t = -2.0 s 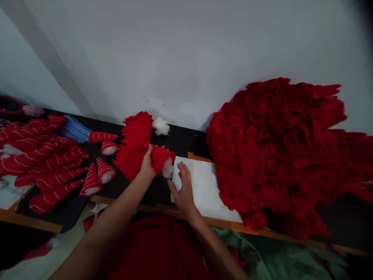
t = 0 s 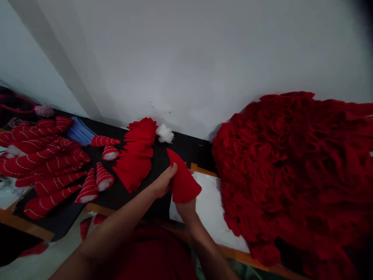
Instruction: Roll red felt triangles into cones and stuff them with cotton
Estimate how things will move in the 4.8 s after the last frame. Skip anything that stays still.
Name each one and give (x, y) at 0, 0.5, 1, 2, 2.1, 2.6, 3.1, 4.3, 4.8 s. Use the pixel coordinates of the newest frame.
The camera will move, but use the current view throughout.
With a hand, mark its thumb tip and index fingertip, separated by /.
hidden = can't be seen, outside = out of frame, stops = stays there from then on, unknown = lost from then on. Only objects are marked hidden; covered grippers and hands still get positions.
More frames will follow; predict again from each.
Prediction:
red felt cone: (183, 180) (182, 177) (177, 178) (179, 179) (177, 179) (176, 179) (172, 177) (168, 174) (168, 177)
left hand: (176, 161)/(186, 165) (169, 149)/(175, 148) (166, 148)/(171, 154) (165, 145)/(174, 143) (164, 146)/(174, 141) (162, 148)/(176, 144) (166, 153)/(177, 149) (169, 153)/(175, 148) (155, 147)/(164, 152)
right hand: (175, 187)/(180, 172) (177, 184)/(179, 169) (174, 190)/(171, 173) (172, 192)/(178, 175) (172, 190)/(177, 172) (166, 181)/(166, 162) (164, 181)/(160, 162) (163, 182)/(158, 163) (163, 184)/(158, 167)

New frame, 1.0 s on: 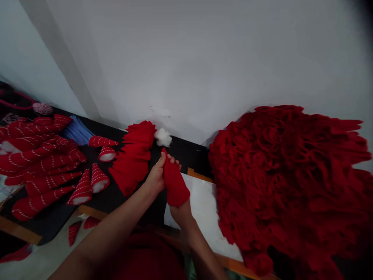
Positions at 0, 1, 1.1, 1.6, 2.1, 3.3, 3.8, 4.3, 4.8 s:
red felt cone: (175, 182) (176, 183) (175, 183) (173, 183) (170, 181) (166, 178) (166, 180) (166, 185) (170, 185)
left hand: (165, 152)/(170, 158) (165, 149)/(173, 147) (164, 150)/(174, 145) (162, 152)/(175, 148) (165, 157)/(176, 154) (168, 157)/(174, 153) (155, 151)/(163, 155) (162, 152)/(170, 161) (156, 150)/(162, 161)
right hand: (171, 195)/(169, 177) (169, 197)/(176, 179) (169, 194)/(175, 177) (164, 184)/(164, 166) (161, 184)/(158, 166) (160, 186)/(156, 166) (160, 188)/(156, 170) (160, 195)/(155, 178) (164, 192)/(163, 174)

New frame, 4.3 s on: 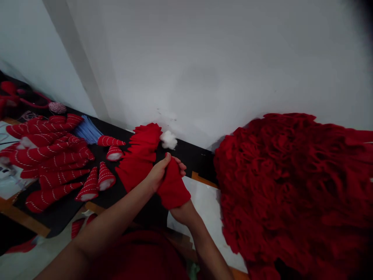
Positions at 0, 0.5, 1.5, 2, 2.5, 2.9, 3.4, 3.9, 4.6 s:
left hand: (170, 154)/(178, 163) (164, 152)/(169, 163) (176, 165)/(185, 165) (181, 173)/(185, 161) (174, 162)/(183, 163) (176, 164)/(184, 161) (171, 159)/(179, 163) (167, 161)/(175, 159) (169, 166)/(179, 164)
right hand: (166, 197)/(162, 179) (170, 194)/(170, 176) (166, 200)/(164, 179) (167, 183)/(163, 168) (163, 192)/(161, 177) (165, 196)/(159, 176) (169, 197)/(163, 181) (172, 191)/(171, 176) (171, 192)/(171, 175)

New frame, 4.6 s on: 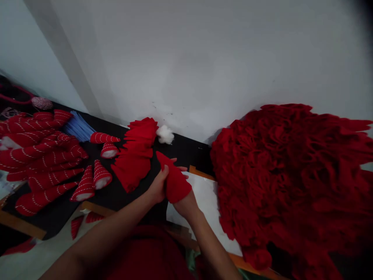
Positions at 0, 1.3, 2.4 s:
right hand: (169, 189)/(169, 172) (172, 188)/(171, 172) (177, 185)/(178, 172)

